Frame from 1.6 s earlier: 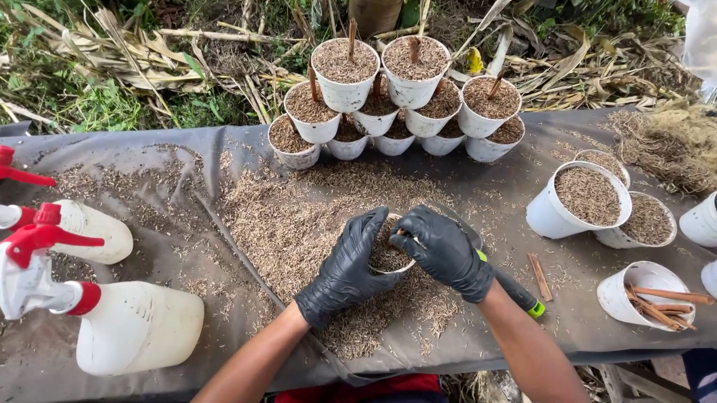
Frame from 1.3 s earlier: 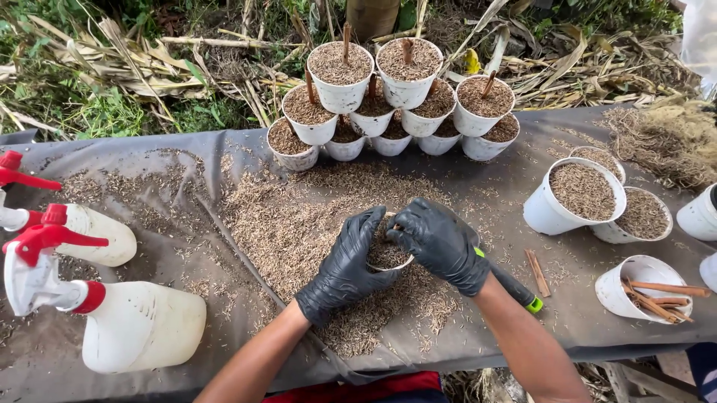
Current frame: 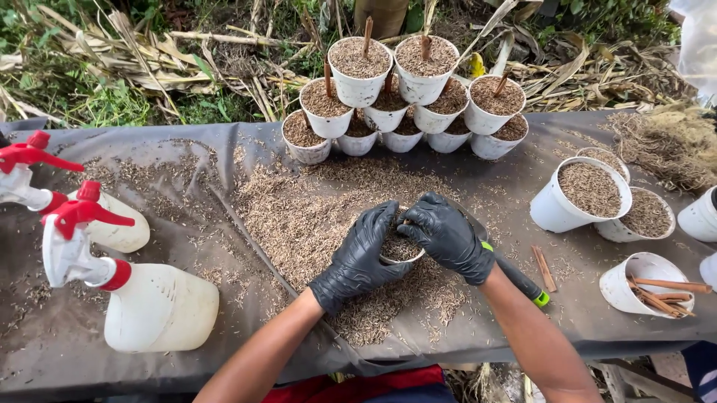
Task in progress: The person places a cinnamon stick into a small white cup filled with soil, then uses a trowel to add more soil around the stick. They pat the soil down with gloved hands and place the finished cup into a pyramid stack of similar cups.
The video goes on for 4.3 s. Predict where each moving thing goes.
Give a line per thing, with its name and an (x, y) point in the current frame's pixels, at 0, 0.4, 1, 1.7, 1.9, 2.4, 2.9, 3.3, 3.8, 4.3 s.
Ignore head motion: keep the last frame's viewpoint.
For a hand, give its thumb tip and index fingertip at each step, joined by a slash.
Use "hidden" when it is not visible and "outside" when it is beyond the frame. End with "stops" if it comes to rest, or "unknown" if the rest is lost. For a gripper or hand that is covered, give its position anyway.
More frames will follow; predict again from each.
left hand: (417, 262)/(389, 190) (416, 265)/(398, 199) (412, 265)/(397, 193) (409, 261)/(401, 200) (410, 260)/(400, 196) (412, 260)/(393, 197) (411, 262)/(396, 201) (412, 260)/(397, 202) (407, 245)/(392, 195) (411, 262)/(397, 203)
right hand: (395, 228)/(401, 222) (393, 232)/(400, 225) (395, 234)/(402, 227) (399, 230)/(407, 224) (405, 241)/(403, 220) (428, 223)/(399, 212) (428, 230)/(401, 211) (427, 227)/(401, 216) (430, 212)/(403, 207) (420, 211)/(399, 202)

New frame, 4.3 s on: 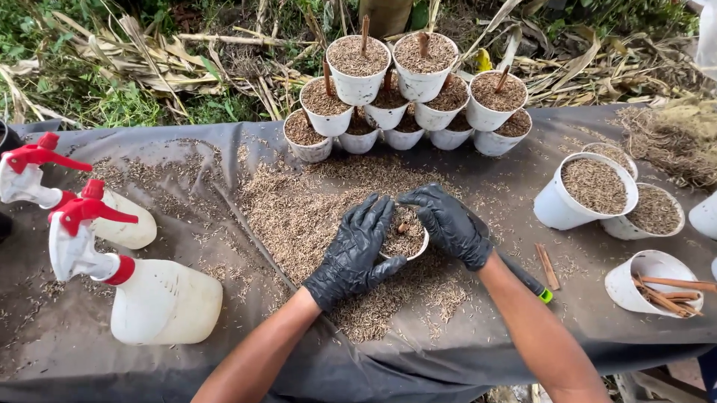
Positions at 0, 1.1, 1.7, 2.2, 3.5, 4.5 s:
gray and green trowel: (491, 245) (491, 245) (491, 245) (491, 245) (486, 241) (484, 209)
left hand: (409, 259)/(396, 201) (413, 248)/(397, 204) (409, 259)/(394, 220) (408, 258)/(393, 215) (407, 263)/(384, 191) (406, 262)/(384, 193)
right hand: (417, 208)/(397, 199) (416, 225)/(401, 216) (422, 226)/(410, 219) (415, 262)/(411, 240) (499, 262)/(505, 247) (556, 212)/(502, 194)

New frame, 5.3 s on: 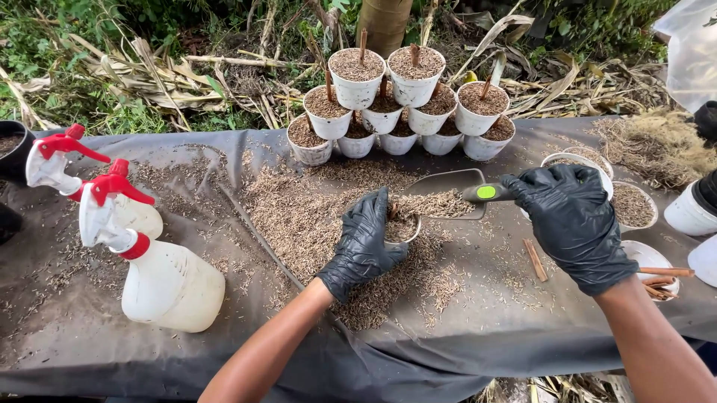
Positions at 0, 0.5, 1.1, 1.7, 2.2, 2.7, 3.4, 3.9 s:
small white cup of soil: (395, 223) (395, 225) (395, 225) (395, 225) (395, 223) (396, 225) (402, 238) (397, 234)
gray and green trowel: (485, 193) (478, 192) (487, 198) (481, 198) (494, 213) (473, 229) stops
left hand: (410, 246)/(383, 186) (406, 245)/(390, 197) (398, 251)/(389, 206) (400, 246)/(383, 195) (394, 249)/(387, 191) (408, 249)/(389, 188) (421, 264)/(402, 199) (411, 259)/(394, 201)
right hand: (534, 187)/(505, 184) (526, 188)/(493, 178) (527, 199)/(513, 189) (513, 195)/(504, 193) (512, 227)/(514, 211) (488, 249)/(489, 230) (403, 250)/(422, 210) (416, 257)/(437, 202)

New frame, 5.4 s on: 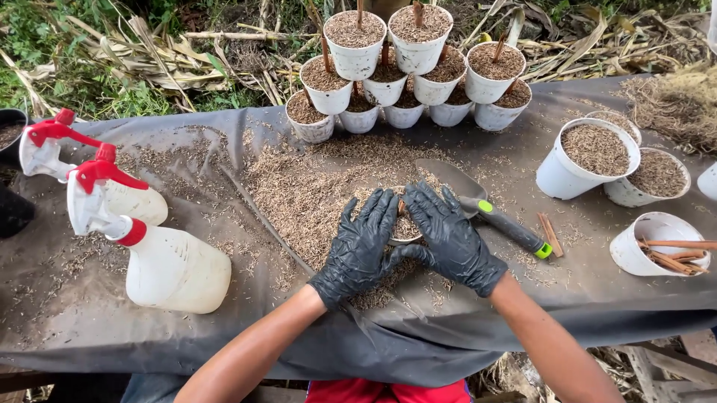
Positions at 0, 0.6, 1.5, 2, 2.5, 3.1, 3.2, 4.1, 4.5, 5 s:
left hand: (415, 254)/(400, 201) (406, 251)/(399, 196) (400, 255)/(393, 213) (399, 267)/(402, 222) (397, 231)/(380, 185) (408, 252)/(404, 188) (410, 248)/(408, 190) (404, 247)/(401, 195) (396, 233)/(394, 193) (399, 243)/(397, 200)
right hand: (397, 253)/(403, 198) (396, 252)/(399, 196) (403, 266)/(398, 229) (407, 258)/(407, 219) (403, 252)/(405, 196) (404, 253)/(402, 186) (403, 253)/(402, 190) (405, 254)/(410, 198) (399, 256)/(404, 199) (395, 252)/(404, 201)

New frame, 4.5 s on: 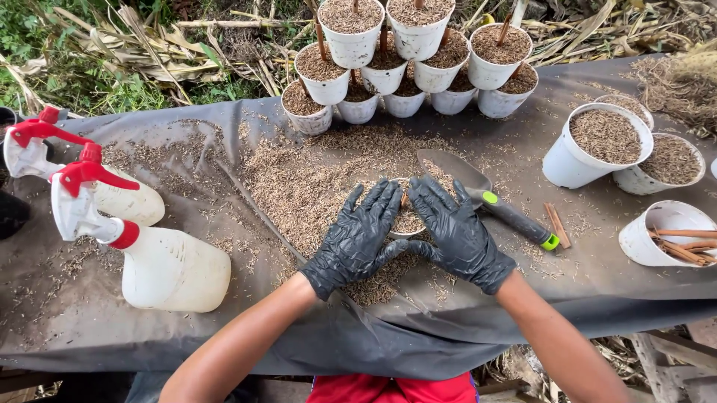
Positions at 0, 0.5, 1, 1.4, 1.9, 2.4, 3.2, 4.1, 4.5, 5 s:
left hand: (398, 227)/(396, 186) (402, 238)/(399, 194) (406, 234)/(403, 186) (408, 246)/(405, 195) (427, 259)/(424, 204) (418, 270)/(414, 213) (406, 269)/(403, 206) (405, 242)/(402, 183) (399, 240)/(400, 179) (403, 237)/(401, 175)
right hand: (402, 251)/(406, 192) (399, 246)/(406, 194) (409, 246)/(397, 193) (404, 250)/(404, 194) (409, 253)/(409, 205) (411, 251)/(404, 224) (401, 260)/(404, 206) (401, 251)/(399, 195) (436, 232)/(450, 175) (508, 211)/(513, 194)

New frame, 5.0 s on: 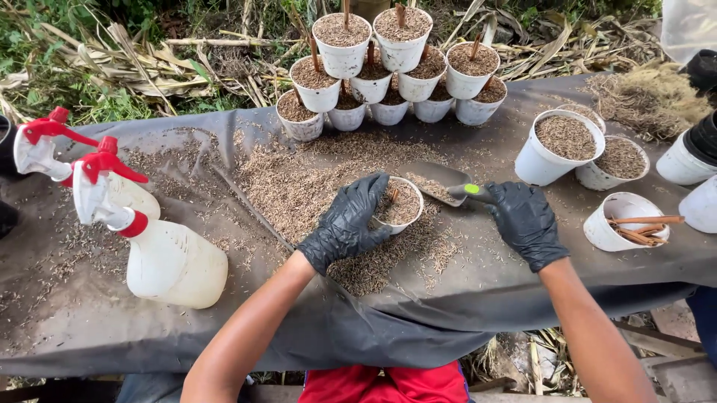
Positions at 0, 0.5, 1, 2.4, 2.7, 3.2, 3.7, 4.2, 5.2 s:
gray and green trowel: (472, 189) (491, 154) (469, 150) (480, 150) (525, 200) (455, 245) (441, 248) (512, 189) (486, 179)
left hand: (393, 231)/(390, 174) (395, 225)/(378, 168) (397, 225)/(381, 172) (412, 222)/(379, 159) (340, 173)/(330, 161) (366, 199)/(356, 193) (345, 190)/(342, 174) (384, 218)/(367, 152) (394, 219)/(387, 172)
right hand: (487, 207)/(490, 191) (525, 160)/(510, 141) (508, 122)/(473, 132) (503, 130)/(514, 141) (565, 207)/(546, 194) (479, 260)/(475, 250) (459, 261)/(458, 250) (537, 199)/(531, 179) (510, 185)/(505, 166)

